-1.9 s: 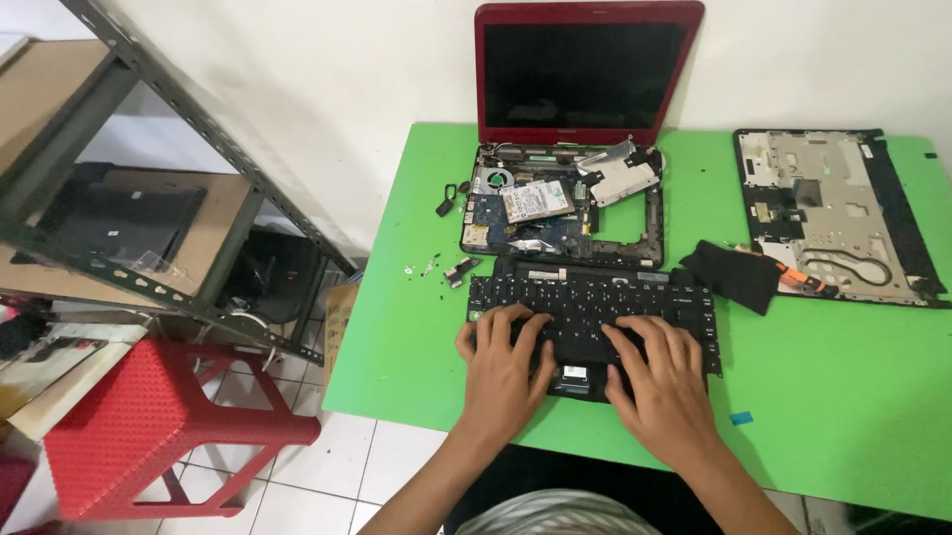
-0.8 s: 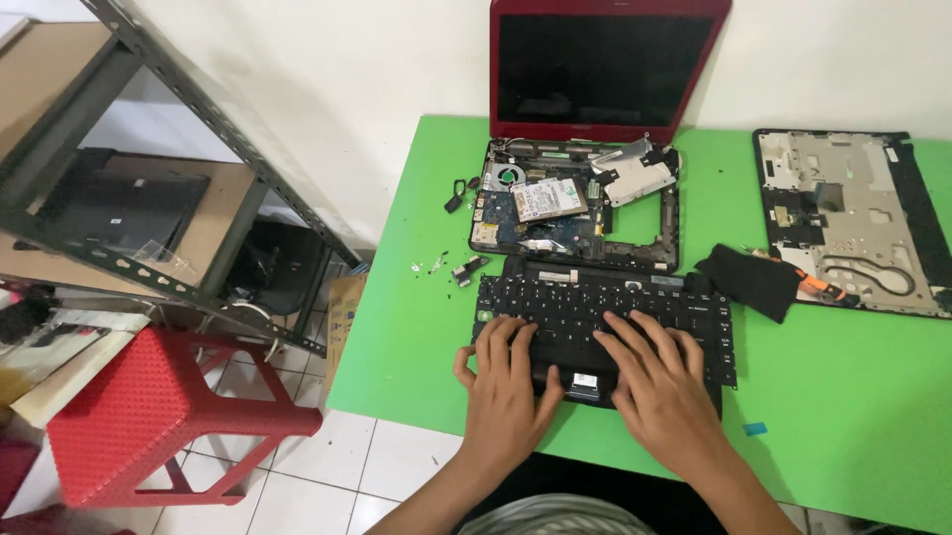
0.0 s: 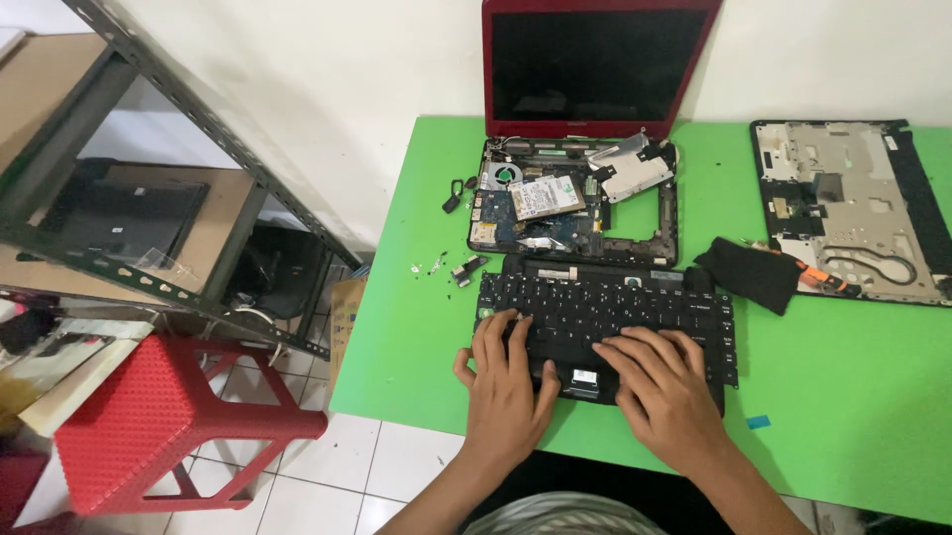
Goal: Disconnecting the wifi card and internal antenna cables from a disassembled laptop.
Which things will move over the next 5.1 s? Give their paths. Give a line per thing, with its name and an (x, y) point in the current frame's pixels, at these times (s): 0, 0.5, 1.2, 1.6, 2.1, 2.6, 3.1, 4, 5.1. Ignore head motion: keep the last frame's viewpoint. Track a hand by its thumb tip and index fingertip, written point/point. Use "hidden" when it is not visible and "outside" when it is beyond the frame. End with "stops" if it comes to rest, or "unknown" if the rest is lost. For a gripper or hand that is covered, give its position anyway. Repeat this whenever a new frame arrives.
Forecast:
left hand: (546, 363)/(532, 325) (547, 363)/(531, 325) (548, 361)/(530, 324) (545, 348)/(520, 304) (538, 338)/(519, 306) (553, 345)/(536, 310) (571, 349)/(568, 312) (547, 357)/(531, 326) (549, 359)/(527, 322)
right hand: (621, 377)/(596, 347) (591, 372)/(587, 329) (600, 373)/(596, 327) (605, 377)/(578, 339) (604, 376)/(593, 341) (605, 377)/(595, 340) (602, 379)/(584, 335) (600, 376)/(590, 346) (599, 374)/(595, 325)

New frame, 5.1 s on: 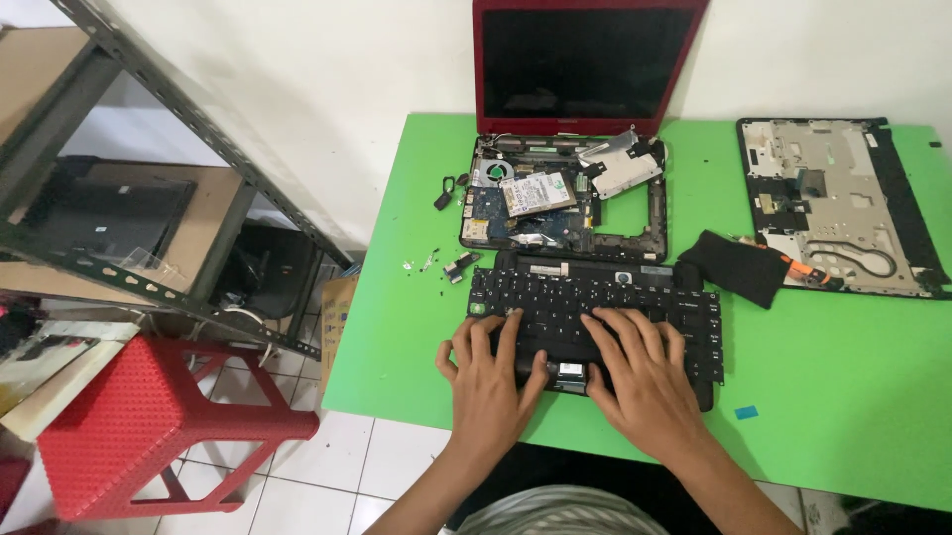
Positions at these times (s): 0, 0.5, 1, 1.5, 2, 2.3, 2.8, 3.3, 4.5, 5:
left hand: (542, 353)/(519, 316) (536, 339)/(503, 298) (523, 321)/(501, 289) (530, 329)/(518, 294) (528, 342)/(519, 316) (529, 343)/(519, 317) (531, 343)/(532, 316) (530, 342)/(520, 309) (525, 344)/(525, 327) (529, 345)/(528, 329)
right hand: (591, 367)/(586, 318) (598, 372)/(566, 332) (596, 369)/(575, 328) (593, 370)/(589, 336) (593, 370)/(595, 339) (591, 370)/(580, 318) (592, 370)/(578, 323) (592, 370)/(583, 321) (596, 375)/(573, 335) (593, 370)/(586, 334)

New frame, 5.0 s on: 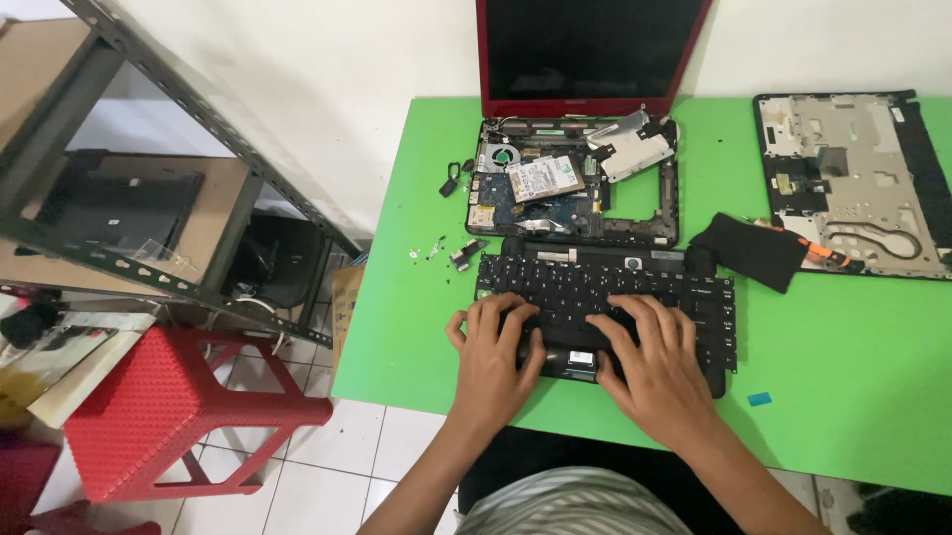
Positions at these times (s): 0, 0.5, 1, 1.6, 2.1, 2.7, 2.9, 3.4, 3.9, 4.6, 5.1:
left hand: (535, 331)/(534, 314) (535, 331)/(530, 310) (568, 349)/(567, 305) (568, 349)/(555, 301) (553, 333)/(527, 299) (555, 335)/(529, 296) (555, 334)/(530, 296) stops
right hand: (601, 355)/(594, 320) (602, 355)/(596, 302) (600, 357)/(589, 315) (601, 356)/(595, 311) (604, 355)/(593, 331) (605, 346)/(597, 299) (610, 351)/(589, 312) (608, 351)/(605, 325) (606, 350)/(601, 315) (605, 350)/(593, 309) (607, 351)/(601, 318)

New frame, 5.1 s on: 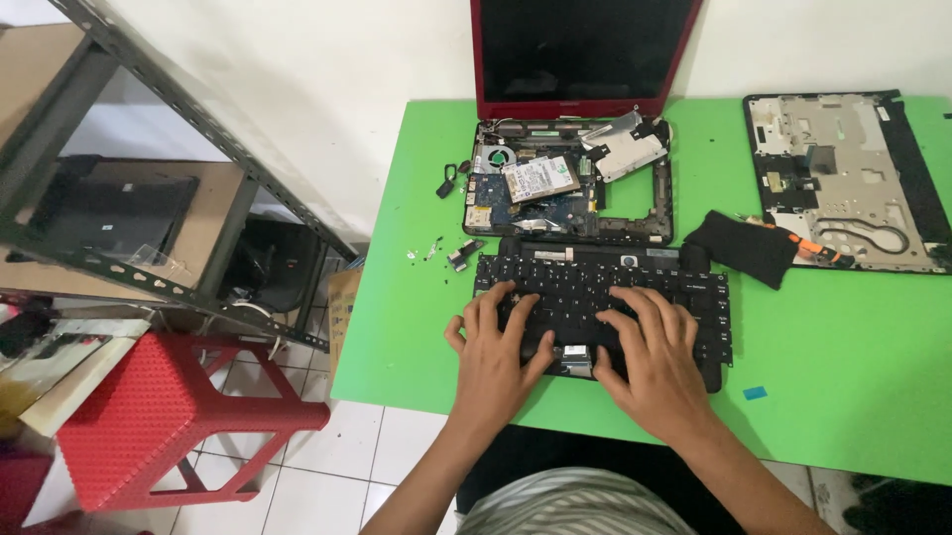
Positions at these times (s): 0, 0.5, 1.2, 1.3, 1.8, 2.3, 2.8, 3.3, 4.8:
right hand: (605, 350)/(599, 317) (603, 350)/(604, 323) (611, 347)/(599, 342) (616, 346)/(602, 345) (620, 341)/(610, 318) (609, 346)/(606, 315) (596, 358)/(588, 311) (609, 336)/(628, 289) (612, 344)/(604, 314)

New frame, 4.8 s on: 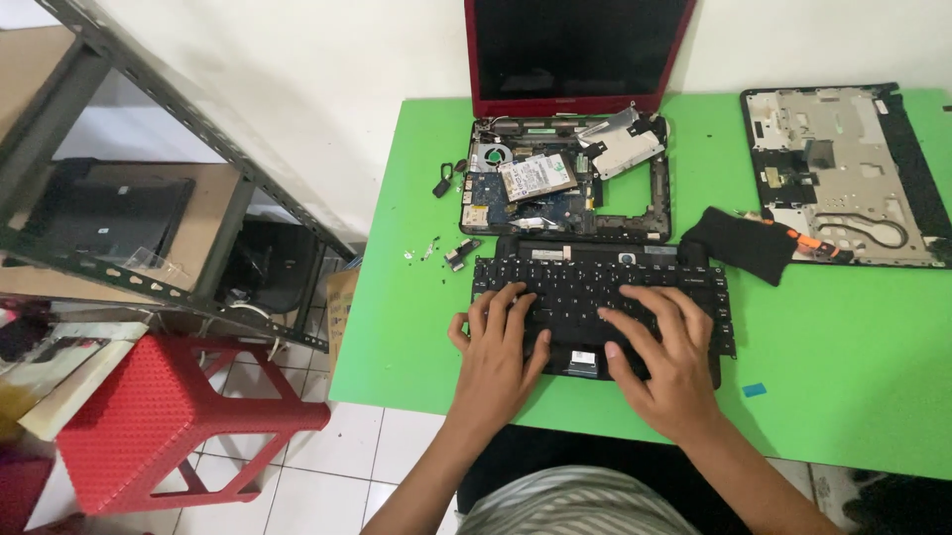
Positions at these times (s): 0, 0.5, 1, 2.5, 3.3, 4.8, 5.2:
left hand: (547, 331)/(534, 299) (546, 332)/(530, 299) (547, 330)/(530, 299) (515, 323)/(507, 291) (519, 324)/(518, 301) (530, 320)/(513, 285) (534, 318)/(514, 283)
right hand: (610, 342)/(602, 312) (599, 348)/(591, 320) (594, 352)/(575, 313) (593, 353)/(581, 313) (593, 347)/(571, 315) (593, 348)/(578, 316) (593, 348)/(580, 315)

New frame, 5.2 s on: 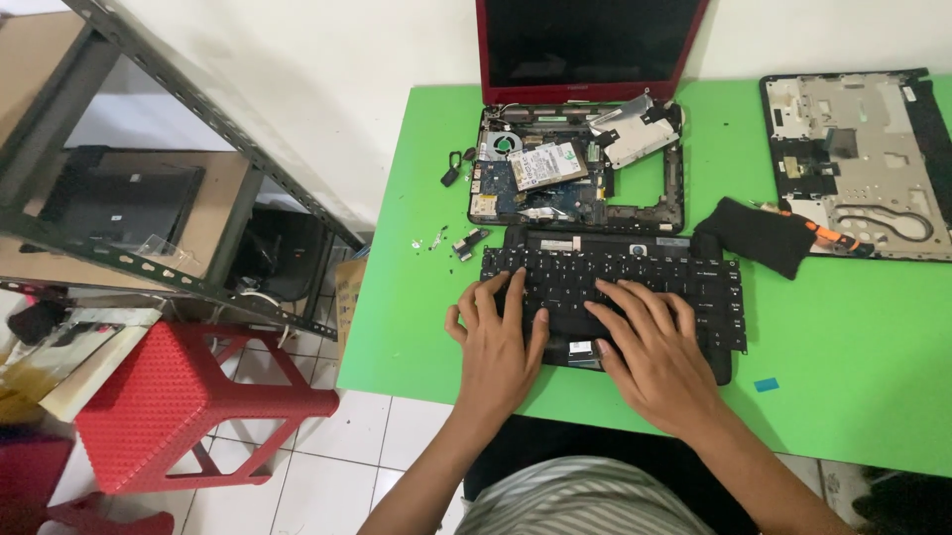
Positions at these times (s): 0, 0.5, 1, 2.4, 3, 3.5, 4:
left hand: (542, 311)/(523, 275) (546, 312)/(525, 279) (542, 315)/(534, 288) stops
right hand: (601, 342)/(589, 309) (601, 342)/(590, 310) (664, 326)/(641, 310) (629, 331)/(612, 307) (608, 332)/(608, 289) (644, 322)/(639, 298) (610, 338)/(598, 317)

